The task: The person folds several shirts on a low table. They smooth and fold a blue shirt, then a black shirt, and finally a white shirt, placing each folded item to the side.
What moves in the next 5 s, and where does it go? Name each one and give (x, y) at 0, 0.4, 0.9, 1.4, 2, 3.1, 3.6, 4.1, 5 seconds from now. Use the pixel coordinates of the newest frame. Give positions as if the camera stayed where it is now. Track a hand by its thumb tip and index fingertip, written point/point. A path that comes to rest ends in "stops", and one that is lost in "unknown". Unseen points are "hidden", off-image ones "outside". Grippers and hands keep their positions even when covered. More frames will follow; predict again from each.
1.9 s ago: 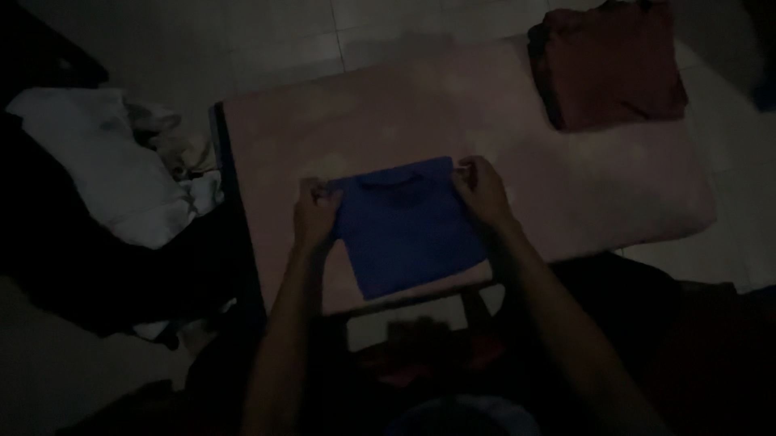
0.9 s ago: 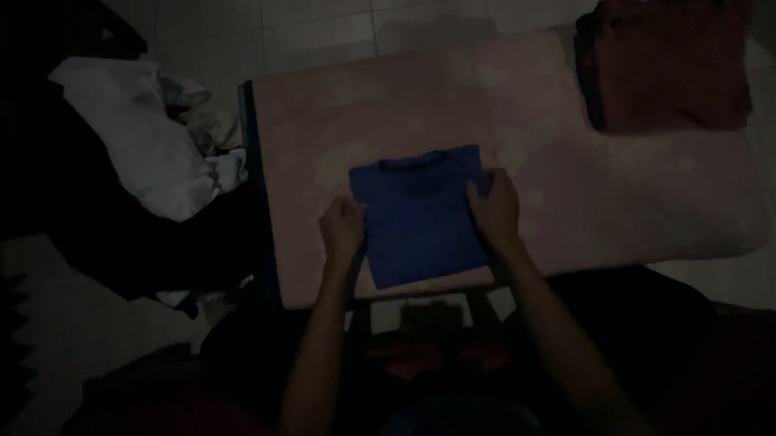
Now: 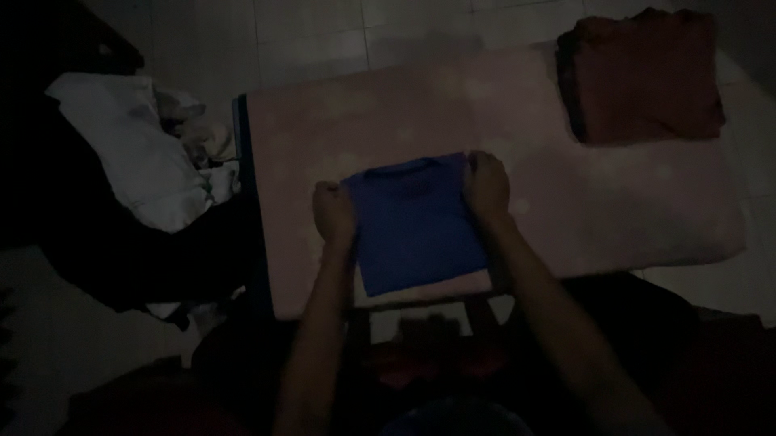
blue T-shirt: (415, 225) (413, 217) (416, 214) (415, 209) (417, 211) (596, 138) (638, 80) (607, 90) (609, 79)
left hand: (341, 187)/(335, 187) (405, 206)/(387, 176) (383, 204)/(358, 181) (388, 224)/(378, 213) (379, 216)/(352, 206) (569, 108)/(542, 92) (608, 58)/(584, 42) (570, 74)/(555, 68) (618, 62)/(601, 29)
right hand: (468, 162)/(472, 158) (425, 205)/(435, 165) (445, 198)/(477, 158) (448, 208)/(455, 202) (464, 190)/(460, 176) (683, 100)/(680, 80) (736, 47)/(739, 26) (693, 69)/(697, 56) (651, 65)/(681, 30)

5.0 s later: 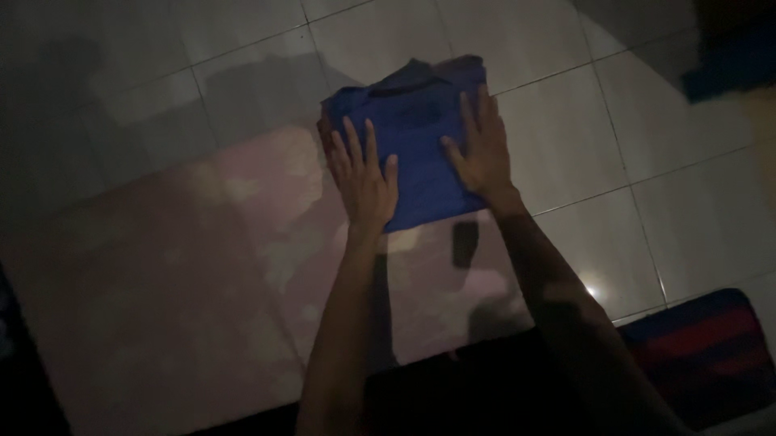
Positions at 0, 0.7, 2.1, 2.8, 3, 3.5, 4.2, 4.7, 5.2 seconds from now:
blue T-shirt: (415, 148) (451, 160) stops
left hand: (396, 154)/(366, 119) (311, 260)/(286, 229) outside outside outside outside outside outside outside
right hand: (442, 140)/(466, 93) (366, 245)/(367, 194) outside outside outside outside outside outside outside

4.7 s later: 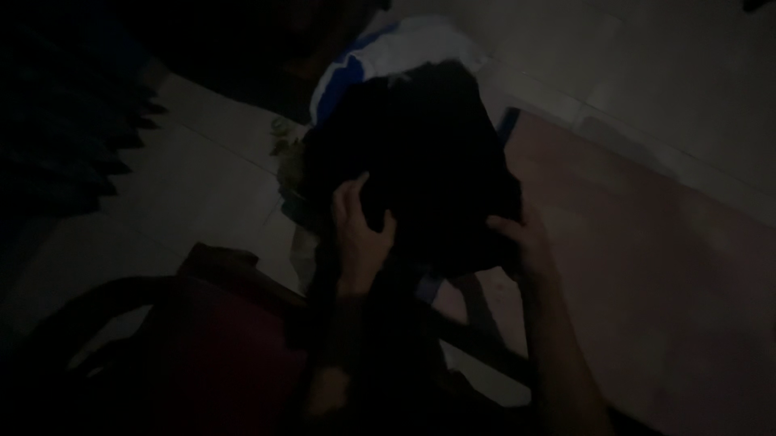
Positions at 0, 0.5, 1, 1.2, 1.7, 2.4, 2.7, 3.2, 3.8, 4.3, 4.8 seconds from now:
black T-shirt: (418, 176) (546, 276) (569, 275) (571, 283) (566, 283) (614, 291) (608, 280) (775, 198) (656, 271) (659, 261) (650, 266)
left hand: (391, 206)/(368, 173) (524, 241)/(526, 198) (636, 339)/(648, 307) (647, 333)/(649, 303) (616, 318)/(611, 251) (635, 287)/(620, 241) (584, 234)/(566, 230) (753, 153)/(729, 127) (559, 265)/(493, 225) (557, 241)/(539, 222) (479, 224)/(469, 212)
right hand: (487, 215)/(481, 189) (701, 289)/(675, 289) (672, 323)/(660, 309) (655, 339)/(645, 314) (659, 354)/(678, 312) (635, 371)/(602, 330) (652, 351)/(663, 319) outside (611, 347)/(623, 329) (584, 309)/(587, 293) (547, 332)/(543, 313)

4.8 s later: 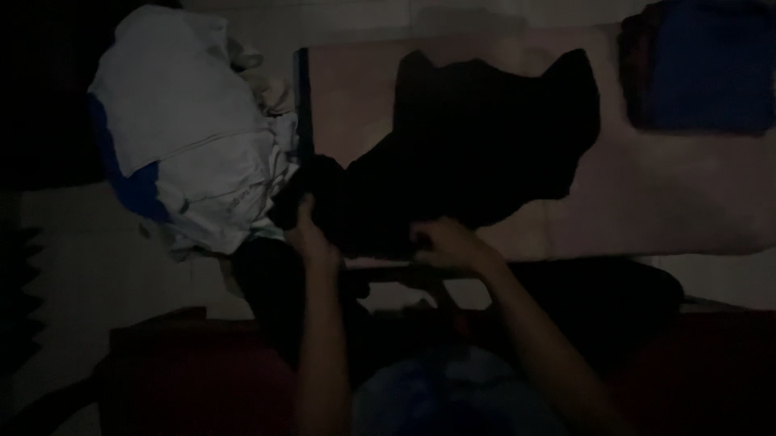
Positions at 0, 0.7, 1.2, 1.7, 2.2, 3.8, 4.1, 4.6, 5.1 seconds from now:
black T-shirt: (467, 151) (464, 160) (470, 167) (470, 162) (442, 165) (423, 149) (419, 153) (422, 137) (441, 144)
left hand: (304, 195)/(302, 187) (306, 227)/(283, 225) (338, 211)/(326, 201) (373, 187)/(356, 188) (314, 160)/(307, 152) (290, 170)/(285, 161) (306, 189)/(291, 201) (331, 221)/(309, 227) (374, 232)/(351, 198)
right hand: (417, 255)/(411, 240) (436, 233)/(437, 219) (463, 257)/(464, 259) (478, 200)/(479, 188) (393, 161)/(388, 138) (366, 47)/(354, 9) (387, 162)/(374, 137) (433, 205)/(433, 182) (482, 232)/(500, 202)

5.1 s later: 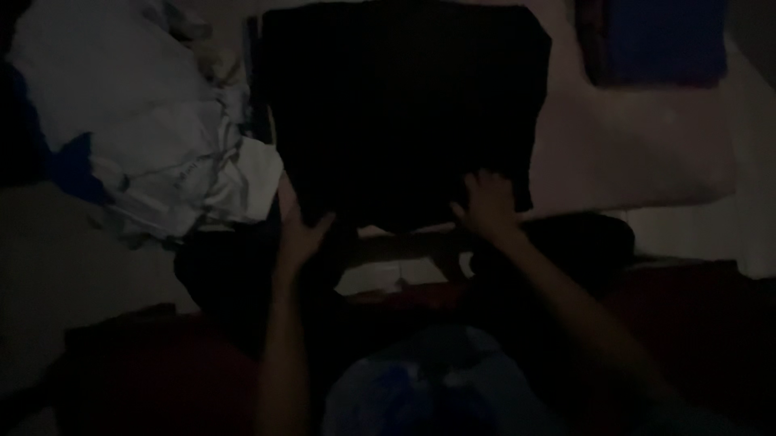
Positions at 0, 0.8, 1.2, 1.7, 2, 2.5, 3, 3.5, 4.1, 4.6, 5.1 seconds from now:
black T-shirt: (406, 115) (412, 120) (410, 109) (404, 106) (405, 98) (420, 75) outside outside (420, 67) stops
left hand: (339, 209)/(314, 176) (343, 207)/(329, 188) (323, 213)/(325, 185) (305, 203)/(309, 206) (329, 180)/(333, 167) (347, 66)/(354, 66) outside outside (308, 168)/(295, 152) (302, 172)/(287, 172) (294, 180)/(287, 173)
right hand: (453, 206)/(470, 174) (514, 176)/(527, 167) (544, 182)/(537, 175) (546, 177)/(551, 169) (534, 160)/(537, 154) (550, 58)/(545, 47) outside outside (569, 121)/(572, 121) (564, 129)/(567, 140) (571, 137)/(569, 153)

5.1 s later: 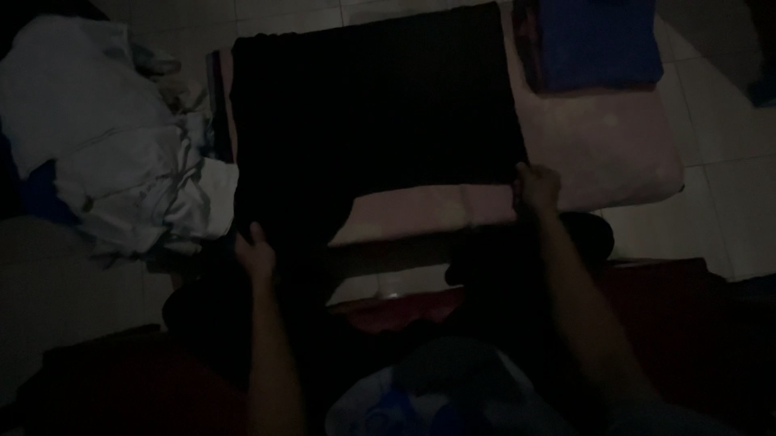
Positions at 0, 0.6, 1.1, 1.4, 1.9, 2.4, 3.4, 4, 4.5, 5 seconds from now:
black T-shirt: (370, 111) (381, 117) (377, 123) (381, 127) (342, 155) (347, 153) (336, 153) (335, 128) (353, 116) (361, 119)
left hand: (255, 221)/(250, 214) (255, 248)/(247, 248) (259, 261)/(252, 257) (260, 260)/(247, 258) (241, 228)/(236, 230) (257, 230)/(254, 237) (253, 231)/(257, 243) (274, 233)/(231, 235) (375, 207)/(370, 192) (373, 221)/(380, 206)
right hand: (519, 164)/(519, 178) (533, 174)/(542, 189) (531, 183)/(540, 190) (471, 176)/(486, 159) (350, 164)/(346, 143) (260, 70)/(257, 63) (256, 106)/(236, 84) (430, 165)/(434, 137) (503, 175)/(517, 177) (526, 177)/(533, 185)

